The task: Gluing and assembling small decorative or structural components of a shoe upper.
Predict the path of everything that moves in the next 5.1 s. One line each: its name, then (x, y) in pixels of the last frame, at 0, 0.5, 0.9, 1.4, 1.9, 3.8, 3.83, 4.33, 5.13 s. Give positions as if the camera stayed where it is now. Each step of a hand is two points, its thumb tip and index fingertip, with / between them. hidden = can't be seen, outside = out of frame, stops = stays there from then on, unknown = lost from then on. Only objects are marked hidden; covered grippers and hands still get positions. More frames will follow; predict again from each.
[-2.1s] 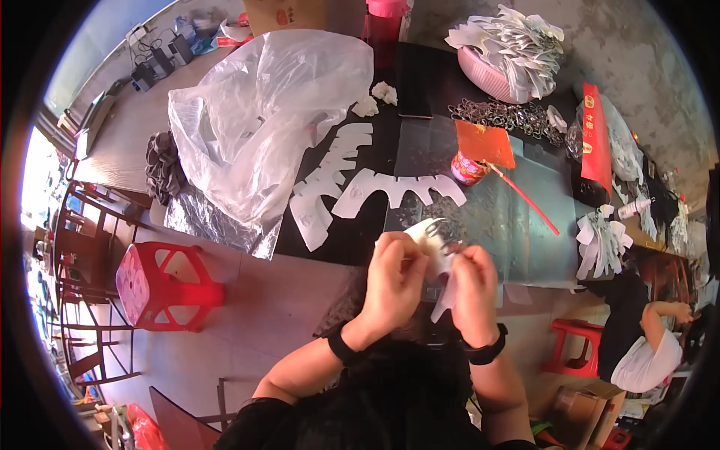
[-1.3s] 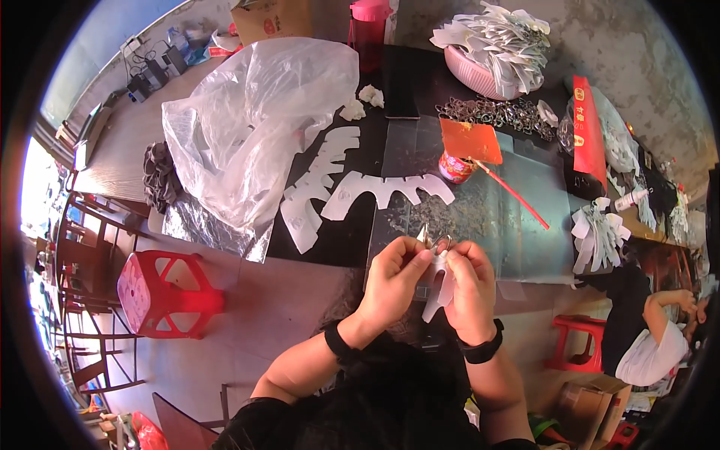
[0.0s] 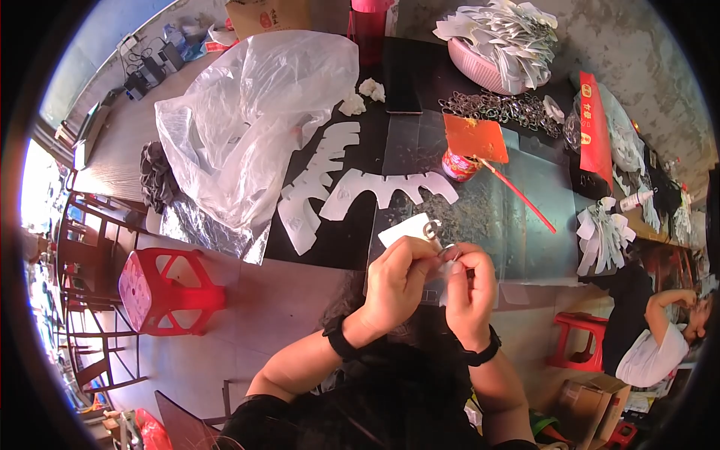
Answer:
white notched shoe upper piece with metal rings: (436, 259) (434, 254) (436, 264) (430, 254) (435, 262) (441, 283) (441, 281) (437, 264) (432, 262)
left hand: (430, 256)/(431, 253) (437, 266)/(431, 258) (431, 263)/(429, 261) (422, 259)/(422, 254) (421, 260)/(421, 253) (419, 264)/(430, 222) (420, 258)/(429, 219) (426, 247)/(435, 216) (417, 242)/(427, 192)
right hand: (452, 266)/(453, 267) (453, 263)/(455, 266) (450, 266)/(450, 270) (445, 268)/(447, 269) (447, 277)/(452, 276) (458, 275)/(456, 268) (456, 270)/(456, 263) (450, 249)/(451, 244) (450, 261)/(444, 252)

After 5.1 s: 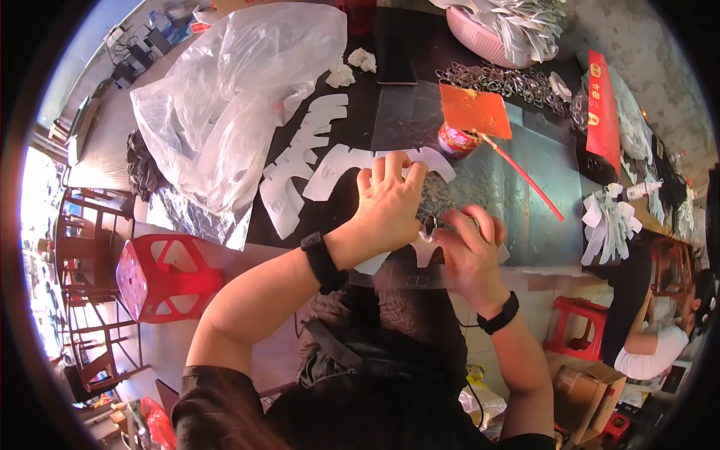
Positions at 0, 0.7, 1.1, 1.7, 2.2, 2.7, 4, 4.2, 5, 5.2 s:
left hand: (411, 223)/(422, 169) (409, 221)/(423, 167) (414, 223)/(427, 172) (412, 231)/(430, 203) (420, 236)/(437, 216) (419, 237)/(429, 229) (420, 235)/(428, 227) (421, 235)/(429, 227) (409, 243)/(419, 235) (411, 245)/(419, 237)

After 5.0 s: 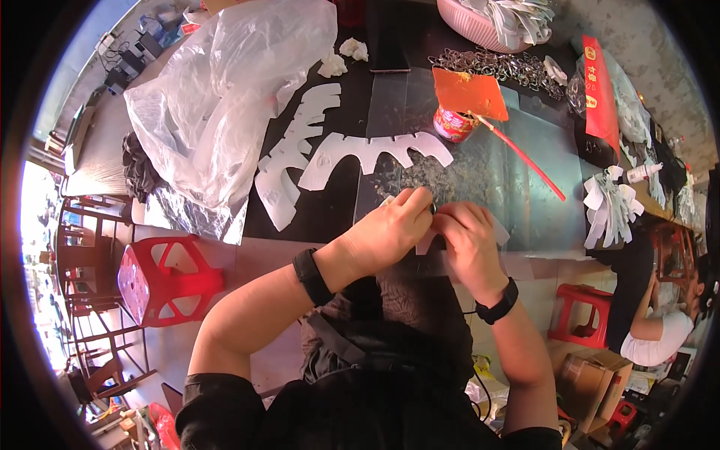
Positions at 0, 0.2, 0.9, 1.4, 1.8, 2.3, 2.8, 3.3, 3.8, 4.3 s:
left hand: (408, 231)/(417, 222) (410, 232)/(418, 224) (413, 233)/(416, 224) (415, 235)/(422, 223) (414, 244)/(417, 232) (418, 253)/(415, 238) (401, 273)/(413, 235) (408, 281)/(417, 235) (417, 279)/(421, 231) (426, 282)/(429, 236)
right hand: (444, 229)/(435, 223) (444, 229)/(434, 222) (447, 230)/(436, 220) (455, 233)/(438, 222) (456, 237)/(439, 230) (451, 244)/(437, 234) (450, 246)/(436, 235) (450, 254)/(438, 237) stops

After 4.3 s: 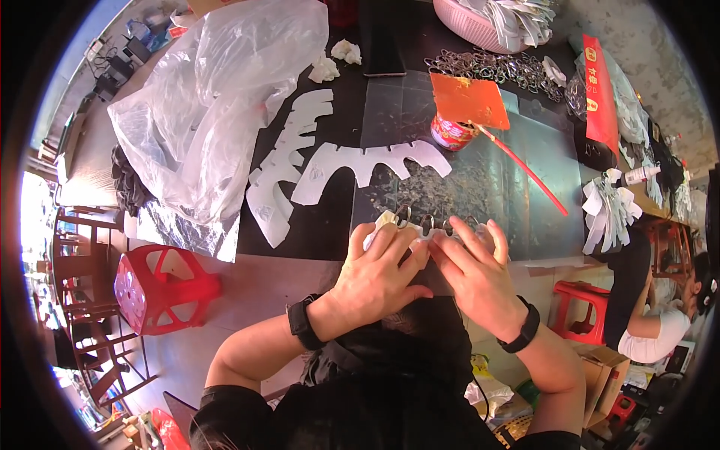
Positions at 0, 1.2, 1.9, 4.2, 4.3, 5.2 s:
white notched shoe upper piece with metal rings: (424, 244) (428, 245) (425, 245) (408, 264) stops
left hand: (425, 293)/(428, 249) (429, 299)/(430, 248) (429, 295)/(427, 247) (401, 258)/(409, 258) (399, 257)/(407, 259) (413, 267)/(418, 251)
right hand: (449, 270)/(439, 247) (450, 260)/(440, 243) (449, 262)/(438, 240) (420, 278)/(415, 245) (421, 281)/(415, 247) (431, 258)/(440, 250)

